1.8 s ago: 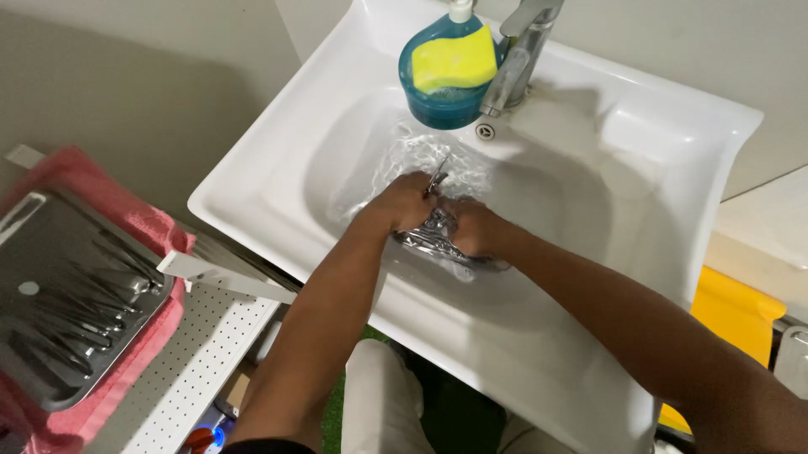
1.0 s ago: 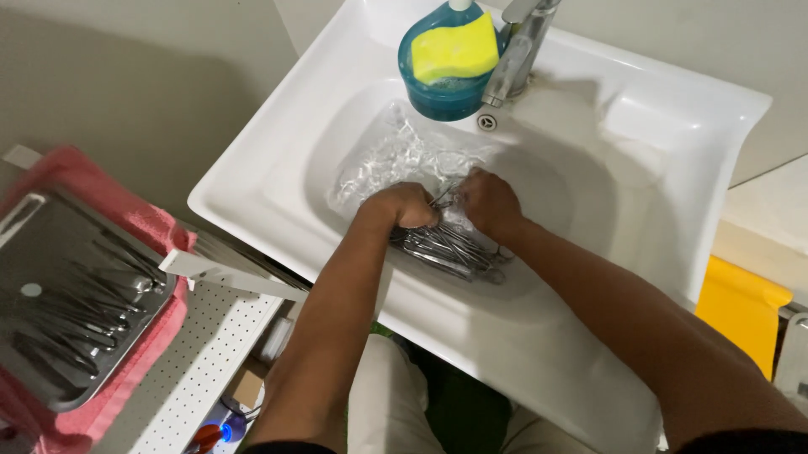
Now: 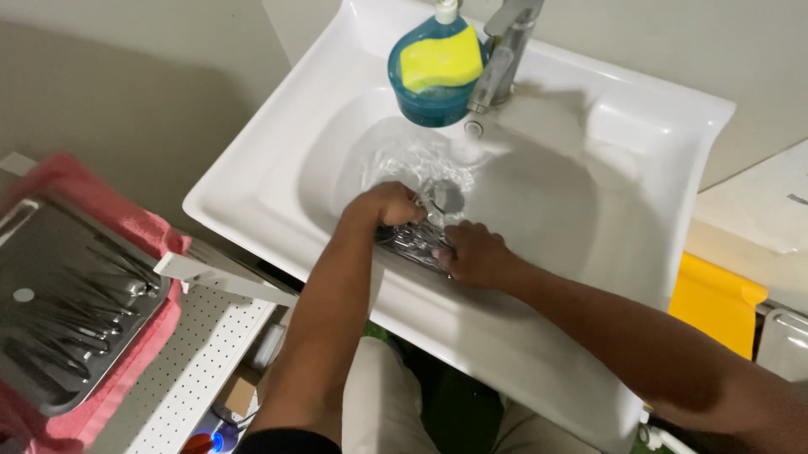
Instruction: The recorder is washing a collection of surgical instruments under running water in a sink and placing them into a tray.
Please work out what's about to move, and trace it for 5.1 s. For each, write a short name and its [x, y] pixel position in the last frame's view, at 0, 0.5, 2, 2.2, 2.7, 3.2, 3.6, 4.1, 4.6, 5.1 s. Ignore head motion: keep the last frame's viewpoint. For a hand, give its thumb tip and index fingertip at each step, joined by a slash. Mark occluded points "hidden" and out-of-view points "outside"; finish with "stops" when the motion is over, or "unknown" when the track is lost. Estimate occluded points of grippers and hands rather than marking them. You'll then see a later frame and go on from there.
slender ring-handled steel forceps: [425, 204] [407, 190] stops
left hand: [419, 219]/[412, 216] [420, 187]/[420, 191] [416, 203]/[413, 216] stops
right hand: [436, 254]/[450, 245] [432, 252]/[440, 245] [423, 254]/[436, 232] stops

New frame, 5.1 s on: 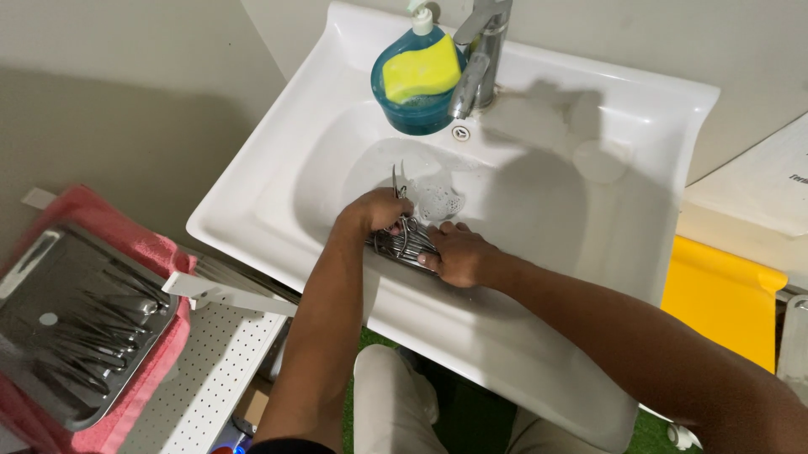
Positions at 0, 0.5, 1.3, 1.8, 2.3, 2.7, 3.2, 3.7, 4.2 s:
slender ring-handled steel forceps: [400, 197] [402, 195] [402, 194] [403, 195] [403, 195] [408, 172] [441, 168] [455, 174] [446, 177]
bunch of steel surgical instruments: [405, 245] [407, 244] [407, 244] [407, 245] [408, 244] [432, 240] stops
chrome faucet lever: [477, 21] [477, 21] [477, 21] [477, 21] [477, 21] [477, 21] [485, 11] outside outside
left hand: [412, 207]/[409, 219] [412, 208]/[405, 223] [411, 207]/[407, 220] [412, 204]/[408, 218] [413, 204]/[408, 217] [415, 174]/[423, 180] [456, 186]/[454, 170] [455, 194]/[452, 184] [447, 188]/[450, 180]
right hand: [420, 257]/[432, 231] [420, 257]/[432, 231] [421, 258]/[433, 239] [421, 257]/[434, 239] [421, 257]/[435, 236] [458, 203]/[466, 200] [480, 51]/[468, 53] [456, 168]/[461, 158] [445, 166]/[441, 157]

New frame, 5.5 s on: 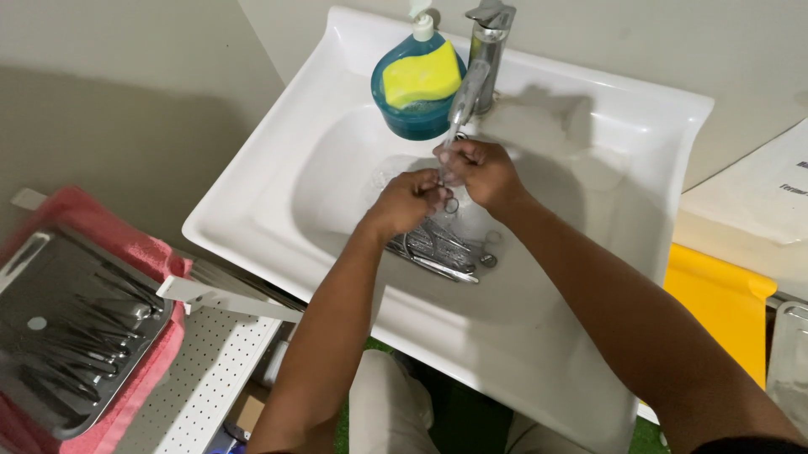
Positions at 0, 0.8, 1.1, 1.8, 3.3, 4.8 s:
slender ring-handled steel forceps: [446, 180] [395, 174] [285, 179] [90, 340] [97, 349] [97, 349]
curved-handled steel pliers: hidden hidden hidden hidden [435, 203] [427, 173]
left hand: [445, 193]/[448, 193] [406, 199]/[404, 193] [287, 202]/[270, 181] [76, 360]/[74, 358] [430, 201]/[435, 188] [429, 174]/[438, 166]
right hand: [444, 155]/[438, 156] [417, 185]/[423, 193] [308, 197]/[307, 196] [120, 315]/[114, 317] [437, 197]/[442, 198] [432, 192]/[431, 177]

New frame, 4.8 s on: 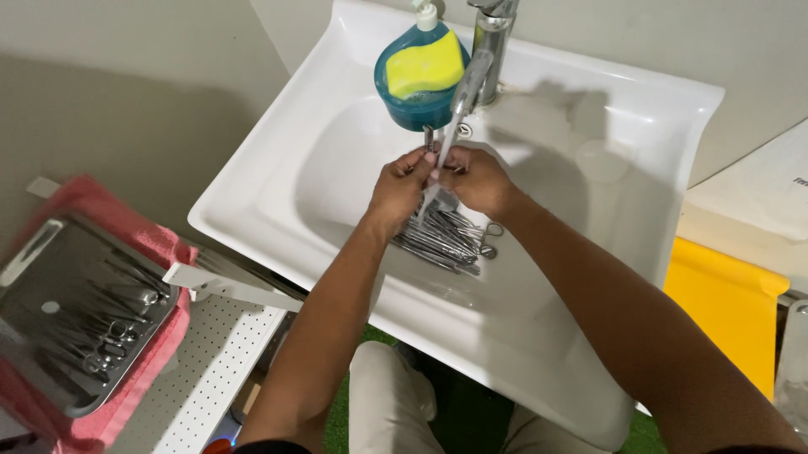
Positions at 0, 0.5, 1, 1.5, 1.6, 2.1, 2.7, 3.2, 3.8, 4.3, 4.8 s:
curved-handled steel pliers: [431, 156] [451, 177] [435, 177] [443, 172] [442, 172] [427, 155] [371, 145] [313, 158] [75, 316] [80, 308] [98, 331]
left hand: [432, 157]/[441, 150] [459, 172]/[451, 151] [433, 177]/[437, 159] [429, 171]/[432, 161] [428, 175]/[431, 167] [417, 174]/[418, 164] [374, 164]/[374, 148] [320, 175]/[325, 164] [88, 316]/[85, 311] [78, 289]/[78, 278] [402, 211]/[406, 208]
right hand: [434, 175]/[434, 160] [449, 175]/[440, 169] [450, 156]/[432, 165] [447, 168]/[436, 163] [445, 170]/[434, 164] [437, 172]/[434, 162] [391, 151]/[384, 138] [343, 167]/[331, 151] [102, 300]/[98, 294] [134, 263]/[128, 259] [443, 211]/[442, 212]

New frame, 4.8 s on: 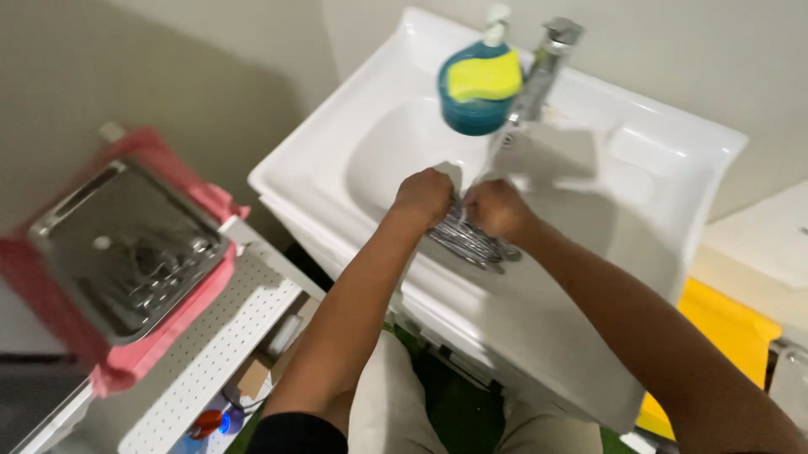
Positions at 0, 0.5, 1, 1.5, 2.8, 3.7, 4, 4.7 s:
long thin steel forceps: hidden hidden [467, 189] [469, 187] [469, 193] [477, 181] [483, 167] [480, 190]
left hand: [434, 204]/[437, 202] [449, 207]/[456, 201] [476, 182]/[475, 174] [478, 172]/[482, 153] [462, 212]/[463, 199] [472, 193]/[472, 194] [473, 169]/[477, 163] [476, 187]/[461, 184]
right hand: [471, 209]/[470, 211] [478, 214]/[480, 214] [469, 217]/[462, 205] [471, 217]/[457, 219] [472, 192]/[469, 196] [493, 151]/[486, 156] [501, 152]/[496, 155] [515, 198]/[504, 203]

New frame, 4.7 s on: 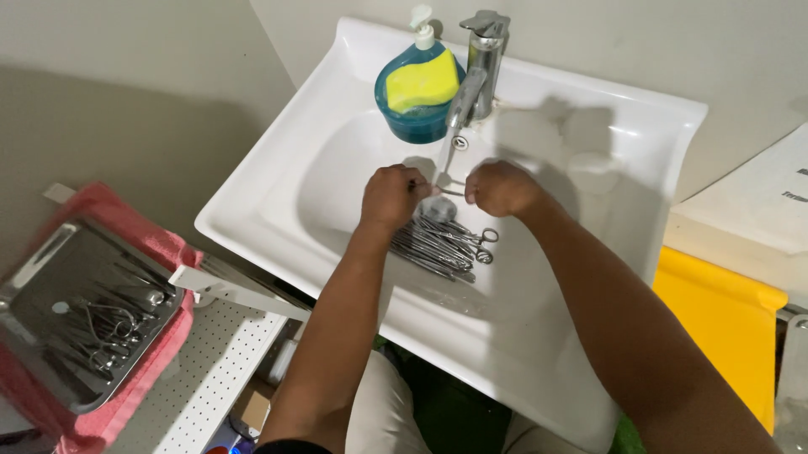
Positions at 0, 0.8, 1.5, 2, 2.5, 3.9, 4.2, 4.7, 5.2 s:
long thin steel forceps: [444, 192] [433, 187] [432, 179] [437, 180] [422, 176] [426, 175] [431, 170] [439, 183] [438, 180]
bunch of steel surgical instruments: [436, 246] [436, 246] [436, 246] [436, 246] [436, 246] [436, 256] [438, 235] [453, 230] [453, 230]
left hand: [438, 190]/[423, 189] [443, 172]/[441, 165] [437, 171]/[440, 161] [435, 197]/[441, 170] [414, 207]/[416, 204] [428, 213]/[423, 198] [424, 203]/[428, 196] [437, 207]/[435, 200] [431, 211]/[439, 201]
right hand: [482, 195]/[473, 201] [430, 198]/[430, 206] [436, 181]/[430, 186] [443, 174]/[441, 177] [451, 247]/[463, 238] [428, 256]/[428, 234] [450, 239]/[446, 218] [441, 173]/[440, 174] [441, 161]/[435, 155]

